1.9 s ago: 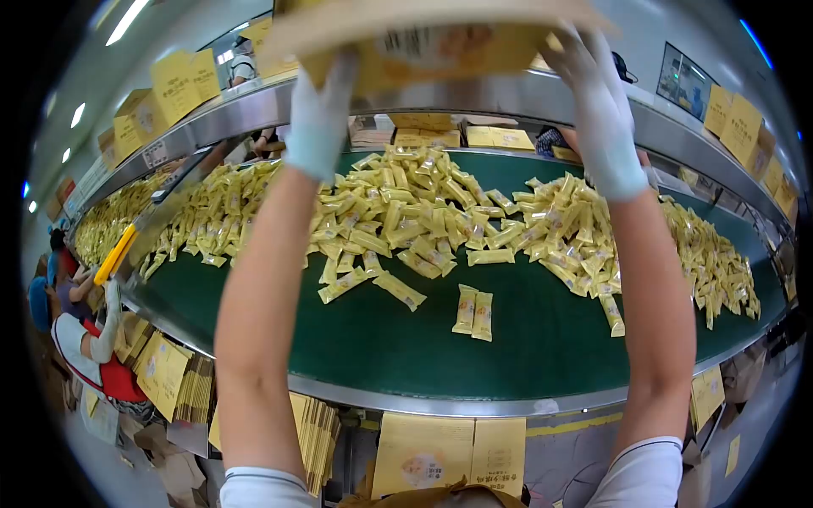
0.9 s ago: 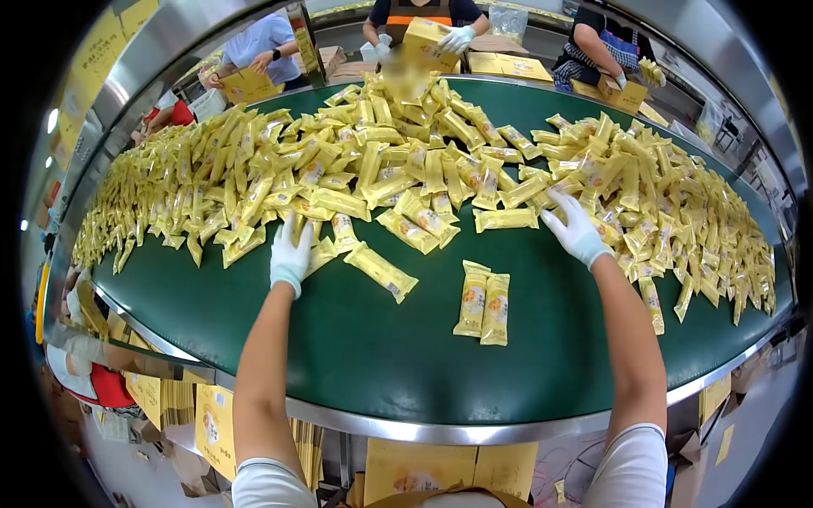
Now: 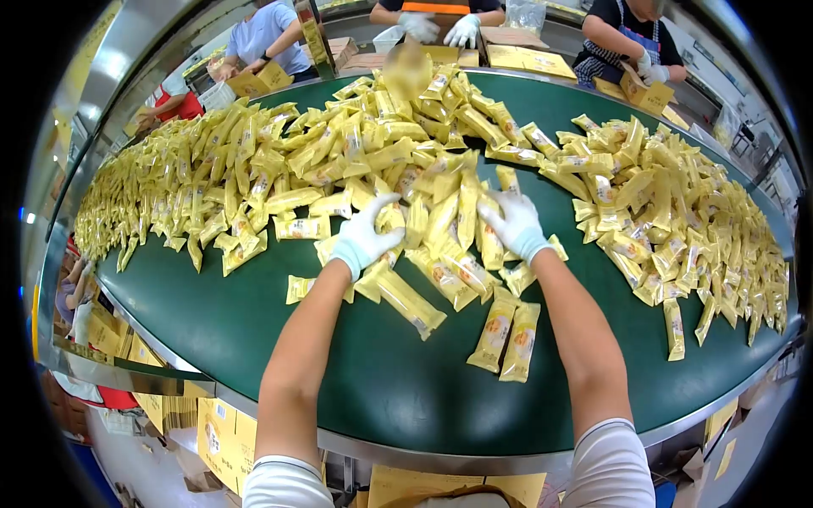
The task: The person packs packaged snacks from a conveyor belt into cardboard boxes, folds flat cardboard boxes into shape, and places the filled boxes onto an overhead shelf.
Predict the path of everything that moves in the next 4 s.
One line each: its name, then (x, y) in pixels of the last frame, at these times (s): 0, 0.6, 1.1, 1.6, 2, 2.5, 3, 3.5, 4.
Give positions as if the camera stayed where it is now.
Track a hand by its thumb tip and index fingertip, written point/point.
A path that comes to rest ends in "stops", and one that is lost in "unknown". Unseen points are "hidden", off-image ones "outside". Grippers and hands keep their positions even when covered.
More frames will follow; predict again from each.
yellow cardboard box: (455, 484) (455, 484) (453, 492) outside outside outside outside outside outside
heap of yellow snack packets: (441, 229) (454, 299) (445, 308) stops
left hand: (402, 232)/(396, 196) (403, 319)/(405, 269) (394, 481)/(354, 448) outside outside outside outside outside outside
right hand: (478, 210)/(487, 193) (505, 292)/(517, 255) (535, 472)/(551, 465) outside/(603, 503) outside/(641, 496) outside outside outside/(562, 502) outside

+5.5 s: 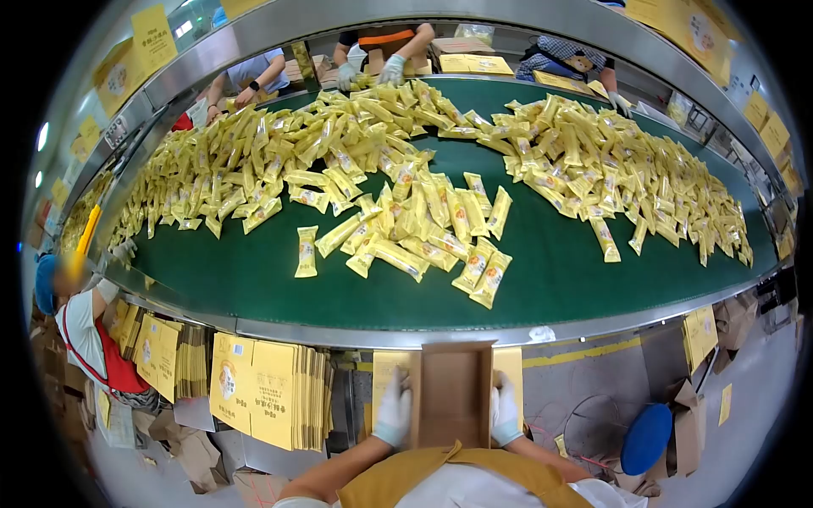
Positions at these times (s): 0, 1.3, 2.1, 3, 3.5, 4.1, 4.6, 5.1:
bunch of yellow snack packets: hidden (355, 269) (390, 281) (404, 264) (385, 233) (396, 263) (377, 293) (481, 399)
bunch of yellow snack packets: hidden (529, 268) (444, 257) (490, 285) (468, 268) (478, 282) (463, 390) hidden
left hand: (410, 391)/(403, 368) (367, 290)/(344, 257) (399, 294)/(385, 276) (418, 281)/(390, 243) (401, 242)/(364, 222) (406, 281)/(375, 235) (386, 312)/(366, 259) (472, 402)/(488, 356)
right hand: (495, 390)/(503, 373) (535, 284)/(544, 255) (449, 277)/(458, 253) (492, 314)/(502, 265) (479, 296)/(470, 255) (480, 310)/(487, 248) (483, 398)/(451, 351) (438, 423)/(426, 410)

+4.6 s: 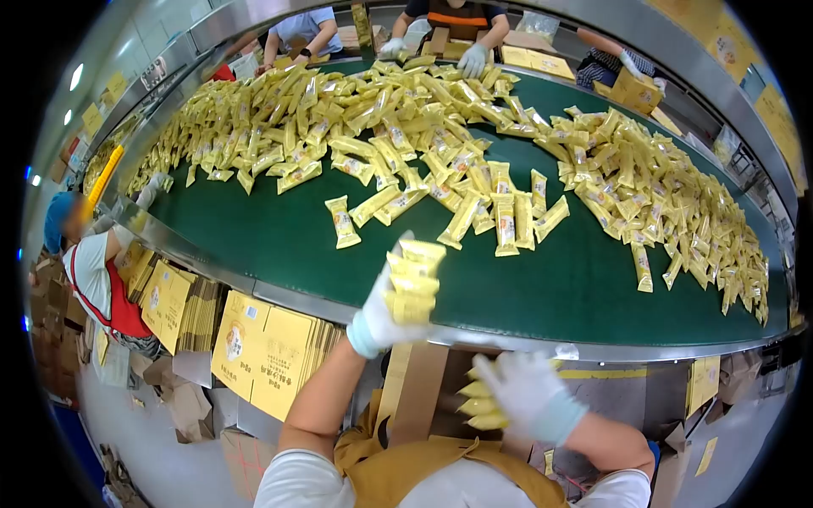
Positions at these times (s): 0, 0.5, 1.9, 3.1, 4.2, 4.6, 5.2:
bunch of yellow snack packets: (413, 281) (497, 407) (473, 381) stops
bunch of yellow snack packets: (485, 398) hidden (464, 417) stops
bunch of yellow snack packets: hidden hidden hidden (459, 299) (483, 288) (474, 299) (399, 264)
bunch of yellow snack packets: hidden hidden hidden (531, 296) (541, 253) (543, 269) (485, 211)
left hand: (428, 308)/(413, 245) (492, 412)/(519, 369) (472, 398)/(503, 373) (444, 302)/(460, 281) (474, 279)/(483, 276) (467, 318)/(484, 269) (397, 288)/(402, 239)
right hand: (503, 410)/(483, 357) (445, 421)/(435, 406) (510, 407)/(487, 386) (532, 317)/(541, 288) (555, 270)/(562, 254) (538, 296)/(566, 259) (462, 216)/(491, 225)

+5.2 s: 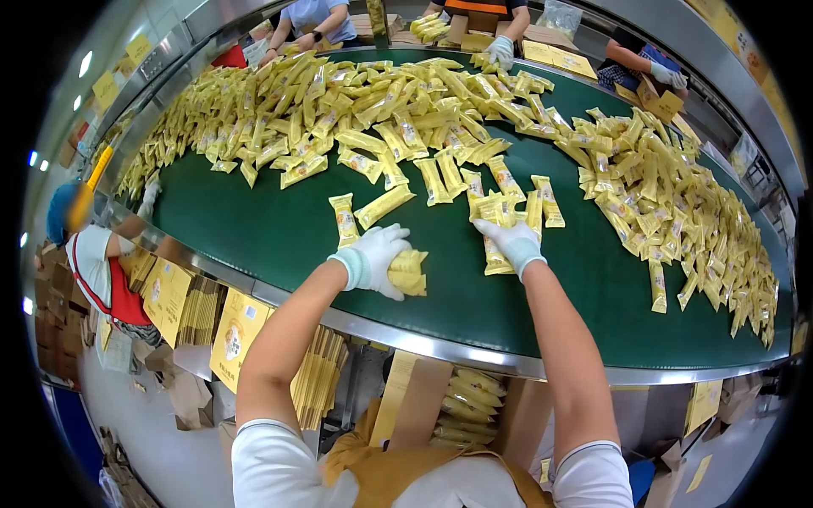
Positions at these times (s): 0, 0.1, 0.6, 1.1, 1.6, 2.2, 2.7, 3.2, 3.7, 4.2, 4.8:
bunch of yellow snack packets: (405, 272) (403, 277) (400, 271) (364, 305) (496, 415) (492, 404) (484, 396) stops
bunch of yellow snack packets: (499, 218) (505, 227) (528, 295) (530, 364) (482, 411) (443, 442) (454, 439) (464, 430) stops
bunch of yellow snack packets: hidden hidden hidden hidden hidden hidden hidden (388, 203) (421, 271) (463, 247) (466, 297)
bunch of yellow snack packets: hidden hidden hidden hidden hidden hidden hidden (501, 216) (528, 278) (525, 249) (512, 293)
left hand: (401, 300)/(409, 247) (394, 303)/(403, 254) (405, 295)/(390, 231) (355, 321)/(370, 273) (486, 458)/(523, 381) (488, 421)/(516, 388) (459, 428)/(489, 397) (418, 215)/(398, 182) (440, 276)/(430, 238) (471, 266)/(447, 251) (454, 313)/(462, 273)
right hand: (475, 226)/(505, 234) (487, 234)/(508, 235) (524, 328)/(547, 266) (514, 415)/(547, 331) (458, 450)/(442, 420) (456, 451)/(453, 432) (483, 465)/(458, 440) (477, 212)/(510, 185) (525, 317)/(520, 284) (523, 263)/(541, 252) (522, 312)/(530, 278)

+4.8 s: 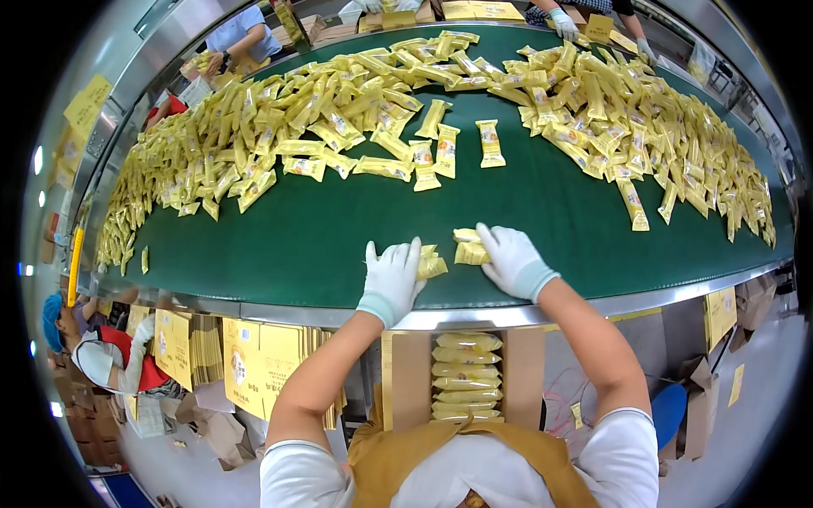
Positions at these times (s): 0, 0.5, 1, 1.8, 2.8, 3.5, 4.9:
yellow cardboard box: (466, 377) (466, 377) (466, 377) (465, 377) (477, 292) outside hidden
yellow cardboard box: hidden hidden hidden hidden (467, 378) (467, 378) (482, 350)
bunch of yellow snack packets: (428, 263) (423, 315) (476, 355) (471, 364) hidden hidden hidden
bunch of yellow snack packets: (471, 248) (453, 410) (455, 422) (482, 420) hidden hidden hidden
left hand: (420, 281)/(415, 240) (433, 365)/(415, 278) (466, 381)/(468, 326) (482, 441)/(489, 390) (441, 357)/(435, 327) outside (407, 369)/(372, 352)
right hand: (486, 264)/(485, 228) (475, 428)/(464, 401) (470, 441)/(456, 413) (496, 345)/(513, 314) (584, 307)/(573, 302) unknown

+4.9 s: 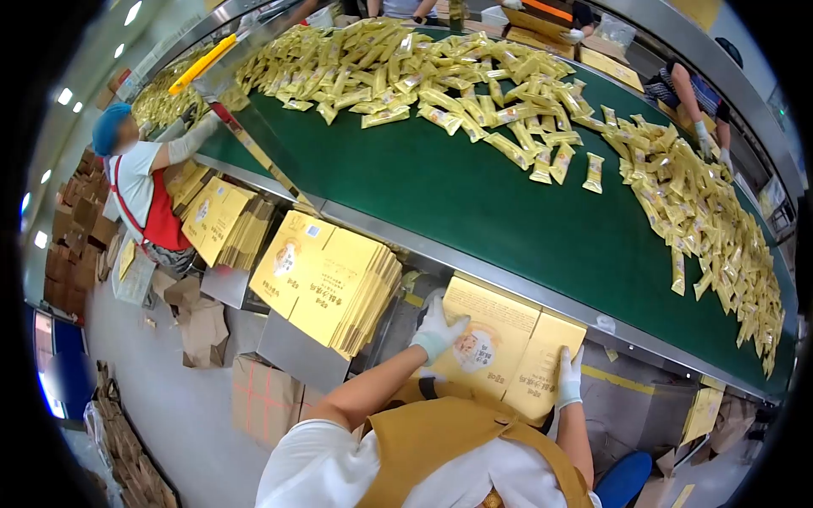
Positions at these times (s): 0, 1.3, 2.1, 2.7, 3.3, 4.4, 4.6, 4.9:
yellow cardboard box: (506, 349) (670, 280) (670, 210) (623, 218) (572, 249) (582, 374) (584, 374) (572, 377)
heap of yellow snack packets: hidden (684, 217) (646, 144) (537, 172) (517, 146) (495, 186) stops
left hand: (468, 320)/(435, 297) (594, 303)/(607, 279) (598, 304)/(612, 273) (569, 266)/(579, 246) (556, 282)/(563, 266) (513, 383)/(538, 404) (516, 390)/(536, 401) (502, 411)/(511, 392)
right hand: (565, 350)/(579, 344) (693, 275)/(690, 268) (677, 219)/(679, 207) (649, 256)/(652, 247) (568, 259)/(583, 236) (659, 379)/(660, 356) (621, 380)/(627, 362) (614, 380)/(622, 355)

